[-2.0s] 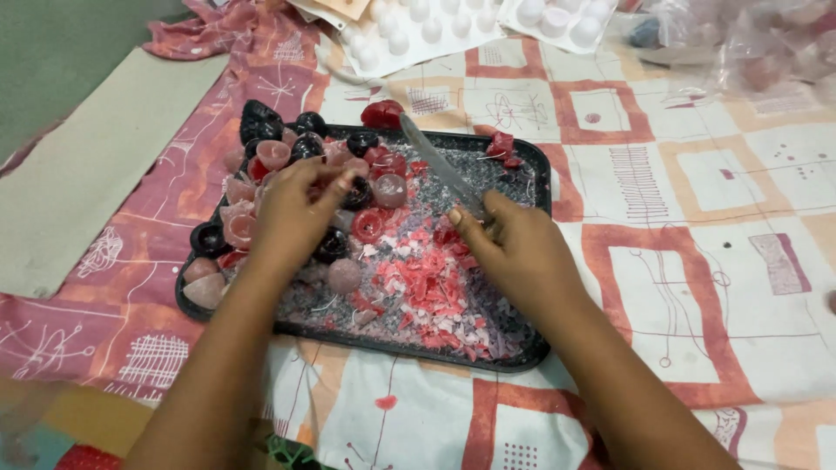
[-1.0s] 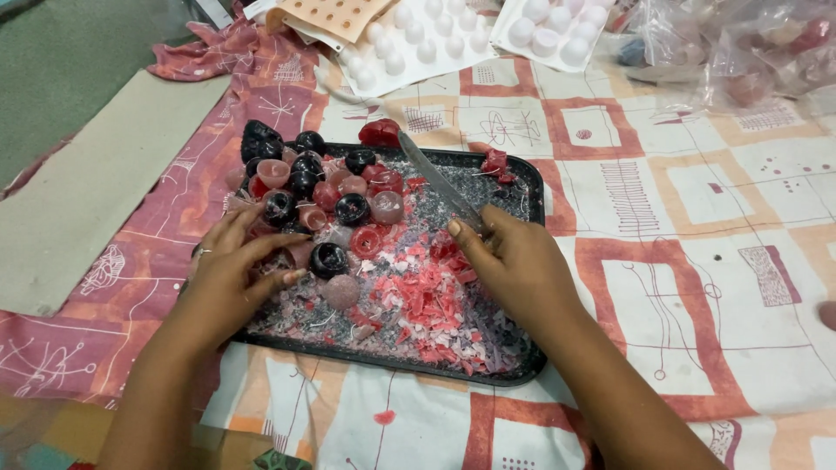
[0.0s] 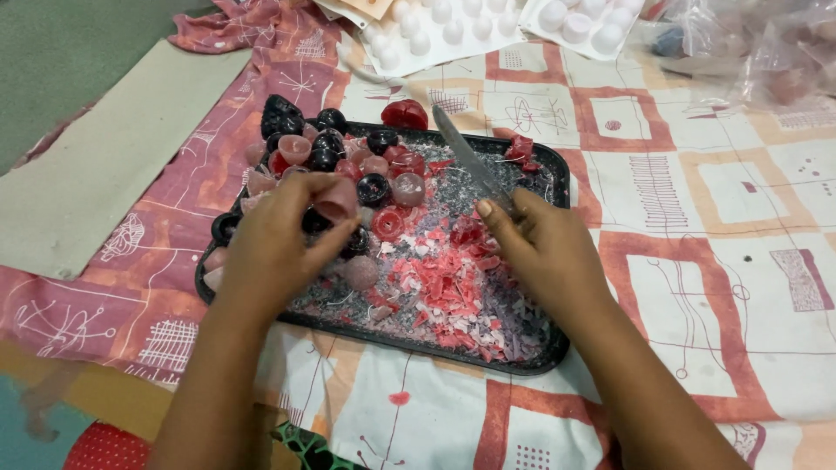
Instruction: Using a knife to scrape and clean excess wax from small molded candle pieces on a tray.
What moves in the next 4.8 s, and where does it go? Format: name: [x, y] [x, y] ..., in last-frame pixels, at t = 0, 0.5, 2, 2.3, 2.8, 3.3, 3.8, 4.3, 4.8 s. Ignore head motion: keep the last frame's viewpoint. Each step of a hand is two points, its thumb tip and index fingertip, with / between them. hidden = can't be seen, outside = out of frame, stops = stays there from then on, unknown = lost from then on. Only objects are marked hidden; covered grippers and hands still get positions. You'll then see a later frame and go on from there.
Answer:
metal knife: [485, 179] [521, 170] [472, 162] [479, 169] [476, 159] [473, 164] [465, 163] [466, 157] [482, 166]
dusty pink cup-shaped candle: [336, 200] [481, 204] [478, 208] [477, 208] [482, 201] [479, 200] [474, 195] [470, 182] [471, 181]
left hand: [356, 225]/[330, 188] [496, 225]/[485, 198] [482, 243]/[497, 219] [478, 243]/[495, 222] [482, 232]/[498, 192] [480, 224]/[504, 194] [480, 209]/[498, 190] [472, 195]/[476, 161] [480, 203]/[475, 161]
right hand: [481, 208]/[501, 239] [500, 196]/[508, 207] [454, 222]/[482, 147] [468, 226]/[494, 160] [455, 215]/[484, 148] [457, 216]/[477, 152] [459, 208]/[471, 154] [465, 192]/[474, 153] [485, 196]/[491, 156]

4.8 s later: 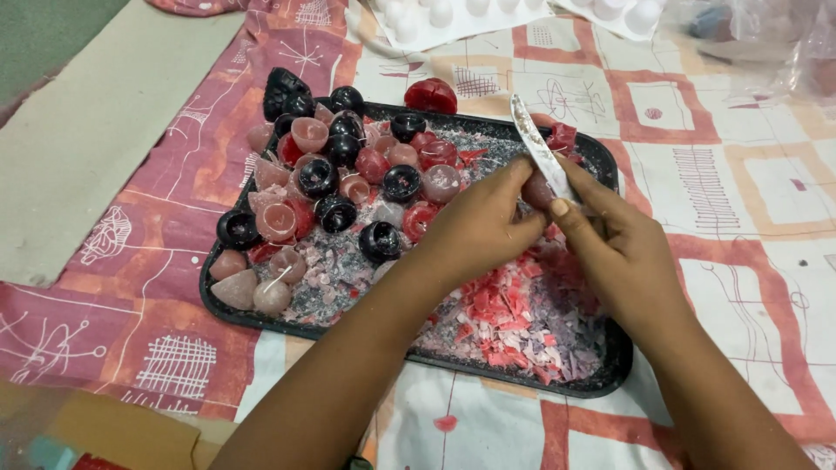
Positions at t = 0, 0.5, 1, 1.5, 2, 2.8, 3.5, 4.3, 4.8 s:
metal knife: [553, 174] [549, 170] [551, 171] [549, 181] [549, 179] [524, 184] [542, 172] [528, 173] [562, 167]
dusty pink cup-shaped candle: [538, 191] [528, 193] [523, 195] [531, 204] [535, 202] [525, 205] [537, 196] [529, 204] [542, 191]
left hand: [548, 217]/[541, 167] [548, 216]/[521, 146] [544, 219]/[521, 183] [542, 229]/[537, 182] [544, 230]/[527, 184] [534, 218]/[524, 196] [539, 210]/[523, 176] [533, 219]/[526, 188] [546, 217]/[533, 166]
right hand: [557, 210]/[560, 162] [562, 203]/[567, 156] [573, 203]/[577, 149] [538, 223]/[560, 163] [531, 228]/[550, 167] [523, 225]/[534, 171] [523, 222]/[551, 155] [536, 219]/[541, 166] [555, 209]/[572, 152]

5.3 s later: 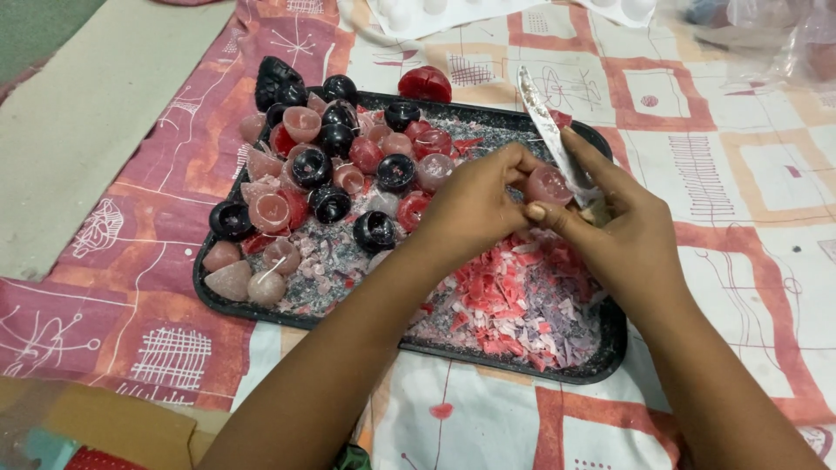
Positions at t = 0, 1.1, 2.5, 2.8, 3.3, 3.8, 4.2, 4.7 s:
metal knife: [560, 153] [526, 172] [536, 163] [551, 157] [544, 167] [530, 181] [519, 200] [538, 163]
dusty pink cup-shaped candle: [547, 187] [522, 190] [531, 188] [541, 188] [538, 192] [525, 201] [520, 199] [514, 198]
left hand: [544, 211]/[542, 180] [526, 210]/[515, 178] [525, 213]/[529, 169] [531, 208]/[527, 182] [531, 210]/[525, 181] [525, 208]/[518, 181] [518, 202]/[512, 183] [513, 225]/[525, 183]
right hand: [531, 215]/[568, 134] [526, 211]/[533, 160] [527, 212]/[549, 146] [526, 220]/[559, 131] [525, 215]/[545, 151] [526, 212]/[532, 167] [516, 232]/[516, 172] [575, 198]/[559, 183]

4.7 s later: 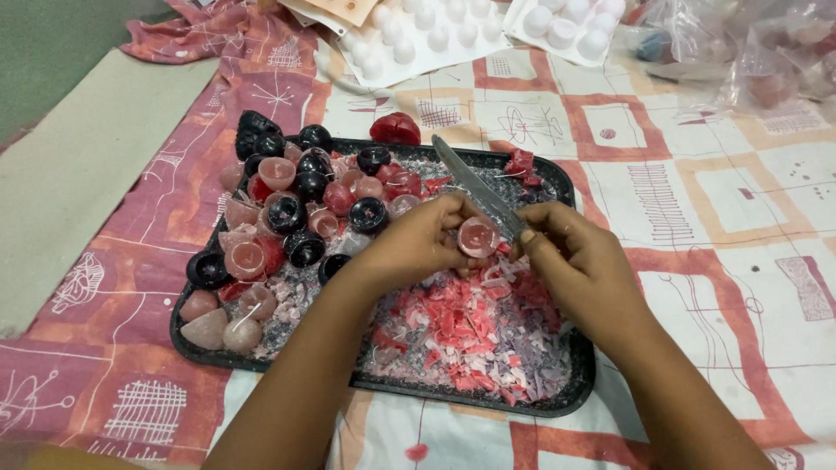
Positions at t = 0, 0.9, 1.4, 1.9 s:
metal knife: [492, 205] [503, 221] [497, 219] [507, 211]
dusty pink cup-shaped candle: [477, 236] [491, 247] [490, 240] [446, 185]
left hand: [477, 262]/[486, 222] [490, 276]/[505, 235] [490, 269]/[484, 229] [443, 173]/[450, 195]
right hand: [528, 237]/[514, 222] [505, 263]/[508, 218] [495, 261]/[500, 209] [525, 243]/[516, 206]

